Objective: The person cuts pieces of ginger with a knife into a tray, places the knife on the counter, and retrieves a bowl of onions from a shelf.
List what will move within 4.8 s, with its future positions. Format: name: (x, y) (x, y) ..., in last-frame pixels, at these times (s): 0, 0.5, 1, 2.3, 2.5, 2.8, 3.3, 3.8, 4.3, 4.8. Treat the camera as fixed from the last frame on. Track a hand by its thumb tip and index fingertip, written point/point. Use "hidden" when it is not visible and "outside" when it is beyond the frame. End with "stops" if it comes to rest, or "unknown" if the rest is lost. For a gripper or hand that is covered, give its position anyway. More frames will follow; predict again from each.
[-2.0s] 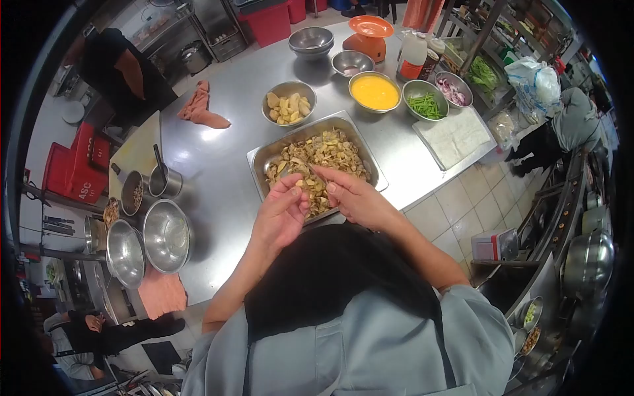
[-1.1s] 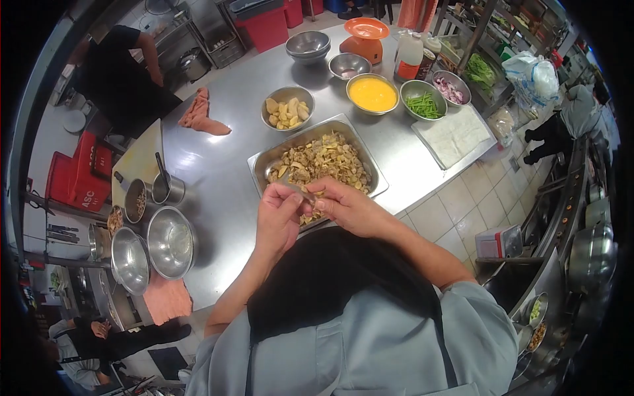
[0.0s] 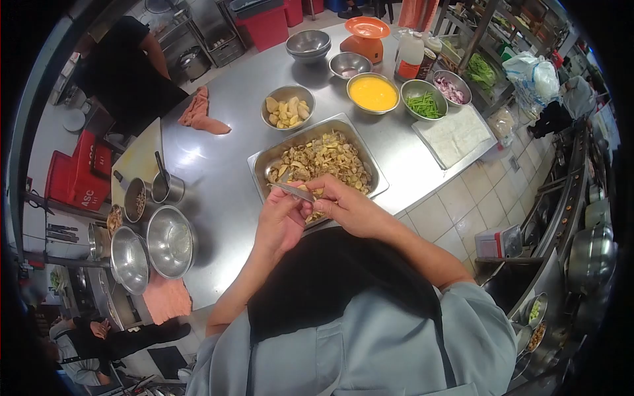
small metal knife: (297, 192) (315, 180) (294, 197) (295, 196) (293, 201) (294, 201) (297, 196) (300, 189) (296, 194) (310, 175)
right hand: (318, 204)/(308, 189) (330, 193)/(315, 173) (317, 209)/(307, 188) (318, 209)/(309, 185) (314, 214)/(308, 192) (314, 213)/(307, 195) (318, 208)/(306, 194) (318, 205)/(308, 181) (315, 207)/(307, 188) (326, 192)/(321, 175)

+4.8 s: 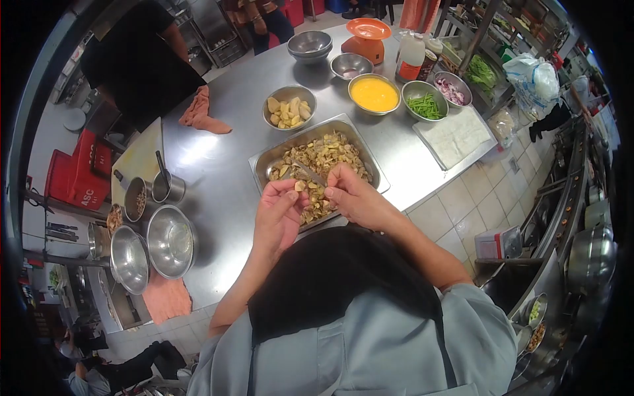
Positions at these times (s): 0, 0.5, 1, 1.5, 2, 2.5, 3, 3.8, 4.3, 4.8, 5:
small metal knife: (312, 174) (297, 194) (302, 188) (307, 181) (312, 172) (334, 165) (341, 160) (335, 164) (333, 167) (341, 156) (340, 154)
small ginger piece: (299, 185) (301, 187) (299, 194) (297, 187) (304, 187) (323, 177) (333, 167) (336, 159) stops
left hand: (292, 192)/(290, 183) (292, 194)/(289, 185) (293, 197)/(289, 191) (290, 194)/(288, 183) (299, 194)/(296, 183) (318, 183)/(316, 173) (329, 169)/(325, 161) (332, 166)/(325, 157) stops
right hand: (328, 192)/(323, 175) (317, 208)/(308, 185) (319, 206)/(309, 190) (323, 196)/(314, 179) (332, 183)/(317, 167) (357, 176)/(339, 163) (360, 169)/(340, 160) (357, 169)/(341, 153) (357, 171)/(342, 157) (357, 162)/(343, 159) (357, 162)/(343, 155)

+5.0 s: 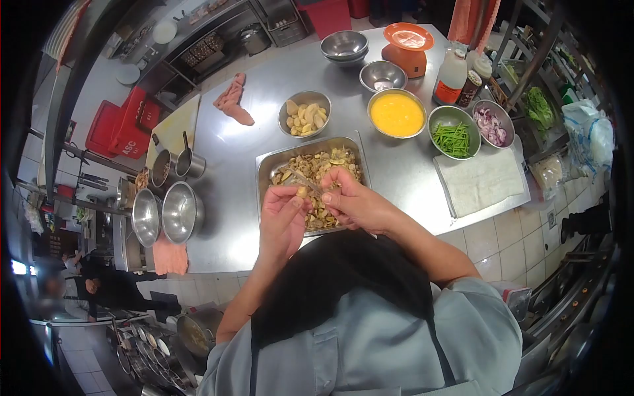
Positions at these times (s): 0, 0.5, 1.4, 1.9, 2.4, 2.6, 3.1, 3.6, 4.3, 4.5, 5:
small metal knife: (311, 185) (298, 196) (302, 194) (298, 196) (306, 180) (311, 182) (345, 180) (357, 181) stops
left hand: (297, 200)/(293, 191) (300, 201)/(292, 196) (296, 196)/(291, 190) (298, 196)/(290, 191) (292, 196)/(292, 185) (297, 195)/(296, 186) (289, 130)/(292, 124) (314, 189)/(314, 173) (279, 201)/(282, 191) (292, 198)/(294, 182) (277, 170)/(277, 161)
right hand: (325, 198)/(318, 185) (317, 207)/(308, 194) (320, 206)/(309, 188) (316, 207)/(304, 190) (325, 199)/(310, 176) (329, 195)/(316, 171) (355, 194)/(348, 182) (361, 192)/(360, 173) (360, 194)/(360, 179) stops

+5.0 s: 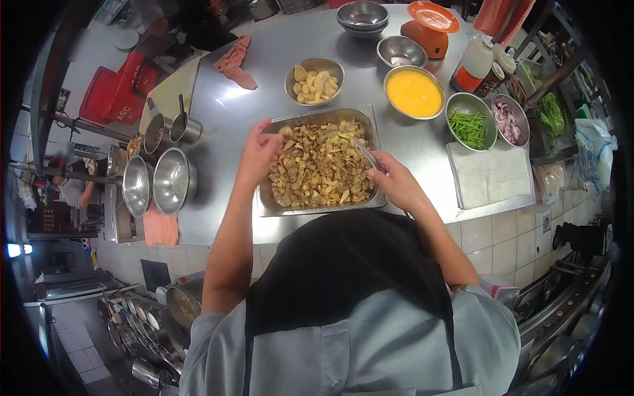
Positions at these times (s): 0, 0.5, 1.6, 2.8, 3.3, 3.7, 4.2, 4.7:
small metal knife: (369, 155) (368, 155) (347, 161) (305, 169) (315, 165) (350, 160) (304, 169) (323, 161)
thick ginger chunk: hidden (286, 158) (284, 162) (302, 173) (294, 159) (294, 158) (310, 163) (310, 165)
left hand: (281, 139)/(281, 130) (285, 162)/(291, 152) (271, 168)/(280, 154) (308, 176)/(298, 164) (292, 164)/(289, 152) (294, 166)/(285, 148) (313, 176)/(297, 158) (312, 177)/(297, 159)
right hand: (371, 172)/(370, 156) (371, 171)/(369, 155) (355, 178)/(351, 160) (325, 183)/(318, 170) (335, 181)/(322, 167) (353, 163)/(343, 149) (325, 187)/(321, 159) (337, 176)/(323, 156)

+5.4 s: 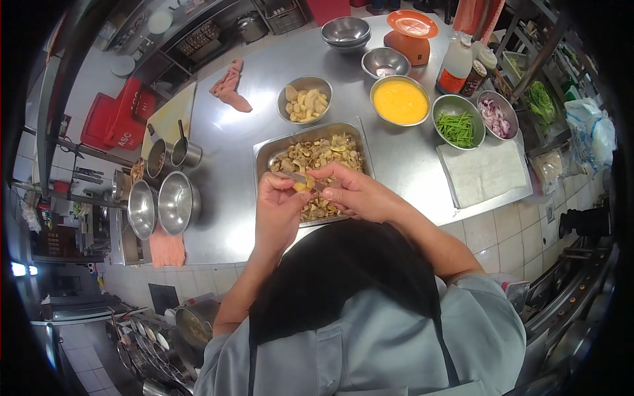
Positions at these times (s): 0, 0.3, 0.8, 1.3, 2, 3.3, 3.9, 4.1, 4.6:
small metal knife: (305, 180) (324, 180) (325, 181) (319, 173) (359, 154) (368, 157) stops
left hand: (306, 195)/(289, 184) (304, 196)/(290, 185) (301, 194)/(292, 178) (298, 186)/(299, 174) (347, 199)/(350, 175) (331, 181)/(331, 172) (335, 180)/(343, 164) (345, 180)/(352, 165) (300, 207)/(300, 193)
right hand: (324, 194)/(310, 177) (331, 183)/(320, 176) (331, 186)/(319, 174) (335, 184)/(326, 172) (365, 173)/(371, 143) (364, 178)/(374, 155) (365, 175)/(376, 159) stops

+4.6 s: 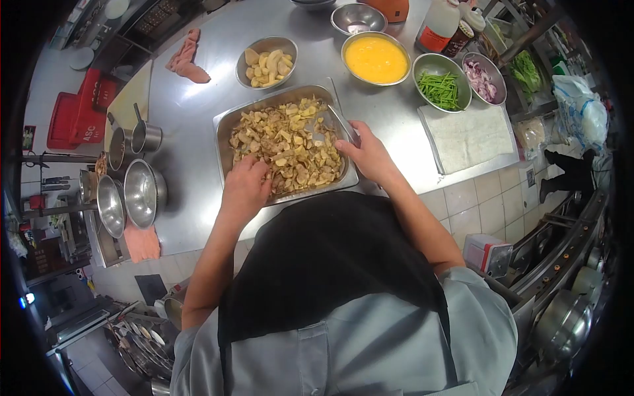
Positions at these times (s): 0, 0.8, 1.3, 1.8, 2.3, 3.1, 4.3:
small metal knife: (345, 126) (347, 141) (347, 144) (329, 148) (282, 158) (255, 183) (278, 178)
ginger knob: hidden hidden hidden (280, 164) (265, 168) (253, 181) (261, 181)
left hand: (268, 182)/(267, 167) (249, 177)/(250, 170) (291, 179)/(296, 172) (272, 162)/(285, 162) (254, 166)/(272, 151) (258, 187)/(255, 171) (255, 188)/(257, 175)
right hand: (339, 144)/(351, 125) (340, 162)/(357, 140) (337, 165)/(358, 144) (331, 168)/(341, 150) (288, 180)/(289, 164) (267, 202)/(270, 176) (286, 197)/(287, 176)

